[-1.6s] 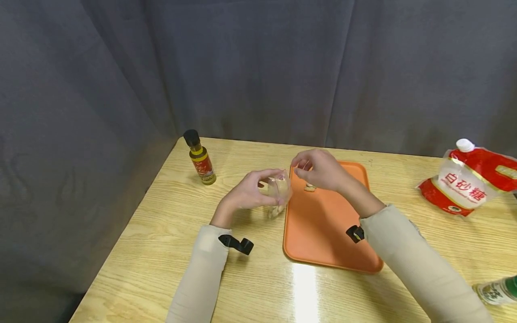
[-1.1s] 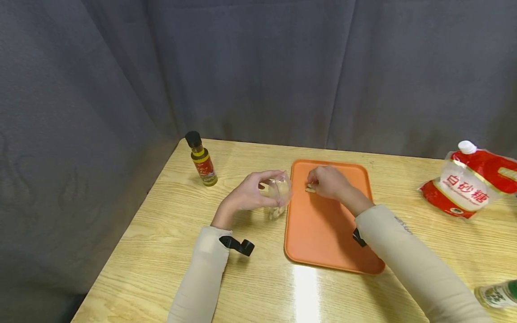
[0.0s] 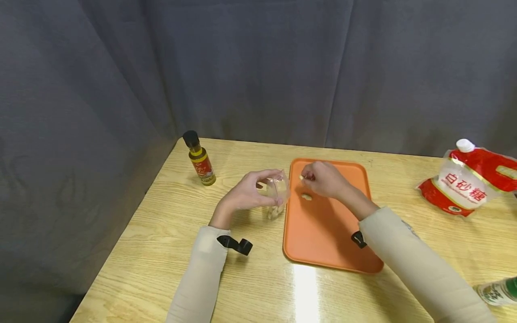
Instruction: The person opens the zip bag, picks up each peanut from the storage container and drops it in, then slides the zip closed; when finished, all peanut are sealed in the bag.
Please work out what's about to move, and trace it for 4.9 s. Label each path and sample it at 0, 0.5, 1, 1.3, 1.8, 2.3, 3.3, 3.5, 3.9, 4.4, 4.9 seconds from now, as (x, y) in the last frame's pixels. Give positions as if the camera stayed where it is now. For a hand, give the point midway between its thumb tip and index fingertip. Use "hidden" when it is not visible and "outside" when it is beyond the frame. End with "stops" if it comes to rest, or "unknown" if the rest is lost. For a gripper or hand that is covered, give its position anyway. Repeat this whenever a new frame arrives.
peanut in shell: (302, 178) (283, 174) hidden hidden hidden hidden hidden hidden hidden hidden hidden
peanut in shell: (306, 196) (306, 196) (306, 196) (306, 196) (306, 196) (305, 187) (303, 170) (285, 171) hidden hidden hidden
right hand: (302, 180) (283, 176) (279, 179) (279, 178) (300, 189) (302, 193) (295, 174) (286, 173) (277, 176) (287, 168) (286, 176)

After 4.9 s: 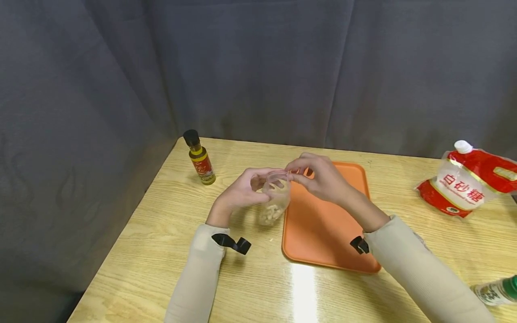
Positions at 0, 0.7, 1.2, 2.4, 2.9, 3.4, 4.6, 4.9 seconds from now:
small clear zip bag: (275, 198) (288, 181) (308, 184) (299, 191) (301, 193) (301, 191) (308, 195) (307, 193)
left hand: (279, 183) (279, 162) (283, 168) (290, 173) (293, 175) stops
right hand: (285, 176) (311, 163) (324, 166) (296, 175) (297, 177) (306, 177) (319, 177) (321, 181)

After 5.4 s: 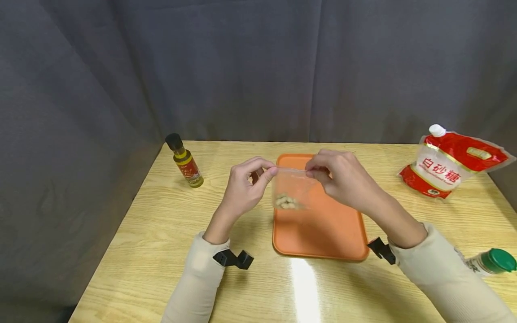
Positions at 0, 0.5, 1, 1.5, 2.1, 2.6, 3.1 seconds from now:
small clear zip bag: (292, 189) (293, 189) (287, 192) (292, 190) (296, 191) (250, 213) (249, 203)
left hand: (277, 170) (277, 171) (279, 172) (281, 172) (279, 171) (235, 188) (241, 181)
right hand: (307, 175) (313, 173) (281, 176) (296, 178) (312, 179) (265, 194) (272, 180)

